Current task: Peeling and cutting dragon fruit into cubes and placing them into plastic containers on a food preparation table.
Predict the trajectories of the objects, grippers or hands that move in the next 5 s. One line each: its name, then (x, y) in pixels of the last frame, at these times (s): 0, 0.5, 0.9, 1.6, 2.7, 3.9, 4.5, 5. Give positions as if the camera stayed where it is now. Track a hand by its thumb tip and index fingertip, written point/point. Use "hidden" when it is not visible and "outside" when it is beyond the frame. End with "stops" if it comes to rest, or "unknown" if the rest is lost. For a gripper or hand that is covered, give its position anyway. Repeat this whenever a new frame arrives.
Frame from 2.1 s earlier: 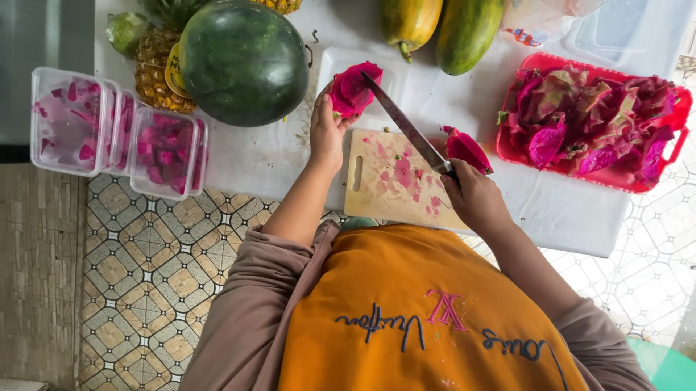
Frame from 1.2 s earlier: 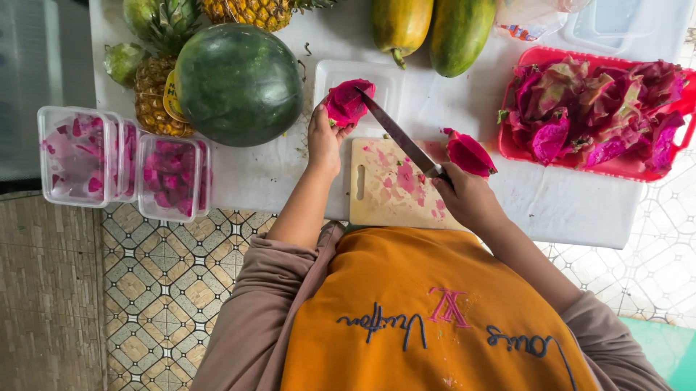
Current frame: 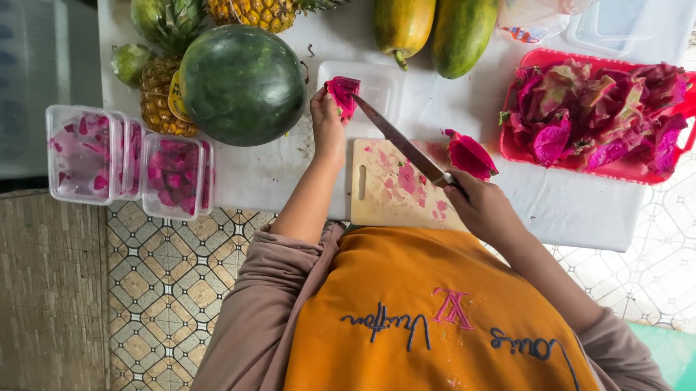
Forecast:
kitchen knife with black handle: (411, 152) (410, 150) (415, 157) (414, 155) (417, 160) (415, 152) (568, 192) outside
dragon fruit wedge: (343, 96) (350, 96) (341, 93) (345, 103) (342, 108) (344, 116) (482, 103) outside
left hand: (327, 93)/(326, 89) (336, 93)/(330, 89) (321, 94)/(322, 88) (322, 99)/(328, 101) (318, 96)/(323, 104) (316, 108)/(325, 116) (480, 89)/(479, 78) (670, 156)/outside
right hand: (448, 191)/(446, 173) (435, 182)/(435, 171) (444, 190)/(445, 171) (438, 188)/(440, 169) (450, 194)/(449, 173) (442, 184)/(441, 165) (557, 246)/(567, 229) (656, 328)/(669, 315)

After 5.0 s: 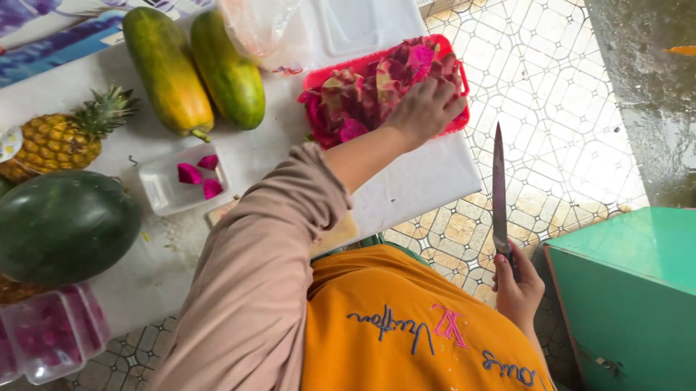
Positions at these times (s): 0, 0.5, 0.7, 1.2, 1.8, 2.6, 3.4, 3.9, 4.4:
kitchen knife with black handle: (500, 206) (482, 197) (414, 181) (316, 185) (299, 204) (177, 265) stops
dragon fruit wedge: (437, 67) (421, 58) (421, 58) (421, 58) (421, 58) hidden hidden hidden hidden
dragon fruit wedge: (301, 181) (301, 181) (301, 181) (313, 182) (256, 234) (264, 216) (268, 216) (266, 220) (281, 224)
left hand: (439, 113)/(453, 94) (438, 160)/(436, 141) (326, 178)/(320, 166) (283, 172)/(290, 174) (219, 234)/(230, 235) (218, 227)/(229, 230) (217, 235)/(229, 236) (219, 244)/(227, 241) (234, 261)/(233, 256)
right hand: (499, 257)/(506, 240) (492, 238)/(492, 231) (432, 222)/(436, 219) (360, 216)/(355, 206) (356, 215)/(360, 201) (284, 202)/(279, 198) (297, 202)/(294, 192) (296, 205)/(293, 191) (308, 199)/(307, 190)

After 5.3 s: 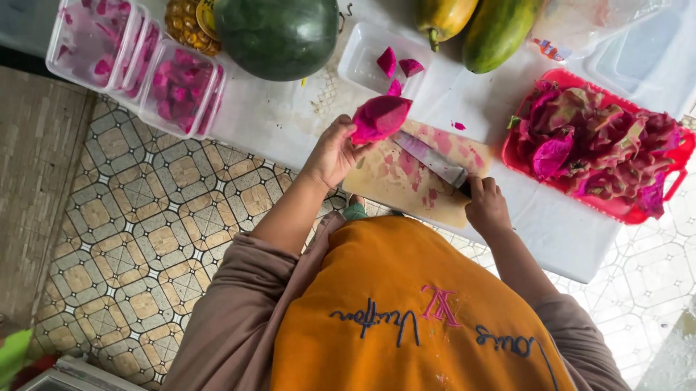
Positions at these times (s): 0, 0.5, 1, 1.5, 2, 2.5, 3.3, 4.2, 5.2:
kitchen knife with black handle: (437, 163) (445, 119) (474, 135) (476, 134) (426, 95) (419, 107) (411, 108) (415, 106) (428, 104)
dragon fruit wedge: (381, 118) (375, 76) (360, 72) (383, 83) (369, 66) (368, 72) (360, 75) (365, 68) (358, 63)
left hand: (356, 125)/(351, 122) (355, 87)/(350, 83) (340, 79)/(345, 63) (360, 91)/(371, 73) (351, 76)/(359, 55) (348, 75)/(357, 62) (345, 80)/(349, 68) (352, 73)/(355, 58) (354, 65)/(346, 58)
right hand: (476, 207)/(474, 182) (461, 182)/(466, 167) (485, 197)/(497, 182) (476, 202)/(487, 190) (445, 166)/(451, 148) (434, 158)/(431, 151) (426, 161)/(430, 146) (433, 162)/(437, 146) (442, 161)/(445, 144)

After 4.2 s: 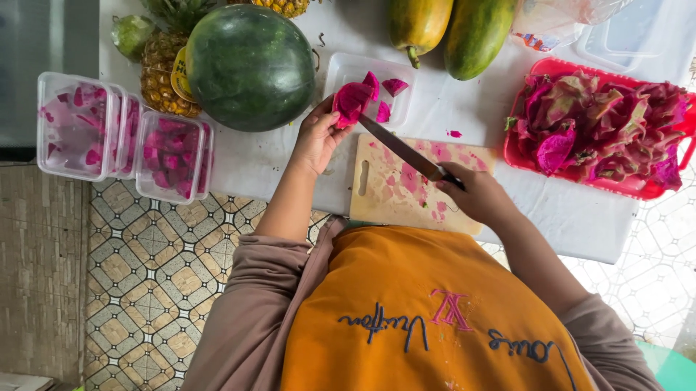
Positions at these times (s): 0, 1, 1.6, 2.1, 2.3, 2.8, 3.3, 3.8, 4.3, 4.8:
kitchen knife with black handle: (411, 155) (411, 156) (401, 153) (406, 152) (406, 151) (410, 150) (421, 159) (479, 188) (537, 233) (445, 182)
dragon fruit wedge: (350, 103) (341, 101) (344, 102) (341, 107) (339, 104) (342, 110) (342, 113) (421, 100) (600, 91) (582, 100)
left hand: (338, 111)/(338, 94) (338, 104)/(329, 96) (334, 104)/(333, 101) (332, 107)/(330, 102) (332, 108)/(328, 98) (328, 108)/(325, 96) (323, 108)/(325, 103) (414, 102)/(414, 85) (612, 139)/(630, 86) (608, 132)/(620, 98)
right hand: (438, 187)/(438, 168) (447, 185)/(446, 166) (435, 181)/(434, 165) (448, 186)/(446, 167) (450, 186)/(447, 167) (448, 182)/(447, 166) (441, 182)/(441, 165) (510, 219)/(520, 209) (592, 275)/(602, 272) (530, 201)/(538, 191)

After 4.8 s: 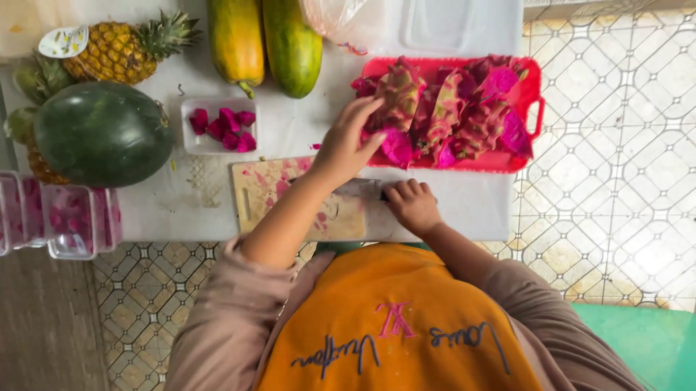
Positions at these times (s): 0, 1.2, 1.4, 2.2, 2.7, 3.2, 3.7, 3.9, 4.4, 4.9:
kitchen knife with black handle: (368, 189) (347, 189) stops
clear plastic container: (220, 126) (220, 126) (220, 126) (220, 126) (231, 140) (228, 141) (218, 146) (213, 157) (180, 221) (186, 219)
clear plastic lid: hidden (425, 24) (363, 65) (220, 131) (238, 136) (234, 137) (224, 143) (218, 154) (185, 218) (189, 217)
left hand: (382, 135)/(380, 102) (217, 220)/(202, 210) (197, 182)/(199, 171) (183, 153)/(190, 152) (194, 160)/(199, 158) (189, 164)/(194, 158) (174, 173)/(177, 171) (169, 186)/(173, 183) (149, 251)/(151, 248) (159, 252)/(161, 249)
right hand: (387, 202)/(389, 192) outside (352, 119)/(357, 106) (237, 138)/(228, 120) (264, 129)/(264, 119) (261, 136)/(262, 122) (257, 135)/(257, 122) (252, 146)/(255, 133) (217, 201)/(212, 183) (212, 203)/(210, 190)

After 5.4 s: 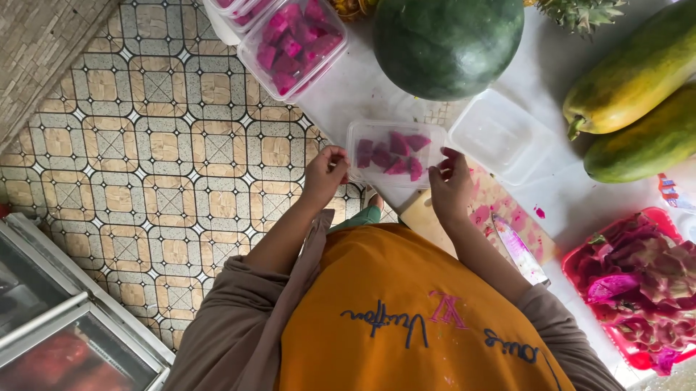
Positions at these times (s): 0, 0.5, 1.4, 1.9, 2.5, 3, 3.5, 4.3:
kitchen knife with black handle: (524, 256) (524, 256) (524, 256) (524, 256) (522, 272) (507, 263) (628, 362) (626, 380)
stained beige cutting board: (478, 223) (478, 223) (478, 223) (478, 223) (478, 223) (482, 242) (579, 311) (689, 387)
clear plastic container: (395, 153) (396, 151) (346, 122) (285, 27) stops
clear plastic lid: (395, 151) (396, 149) (346, 119) (284, 26) stops
left hand: (347, 161)/(347, 156) (350, 156)/(350, 154) (299, 143)/(299, 140) (246, 70)/(227, 54) (438, 184)/(431, 165) (454, 199)/(438, 201) (534, 263)/(520, 281) (652, 361)/(632, 375)
right hand: (430, 171)/(442, 151) (435, 163)/(442, 151) (441, 158)/(440, 143) (556, 245)/(561, 236) (528, 301)/(541, 295) (503, 305)/(514, 289) outside outside

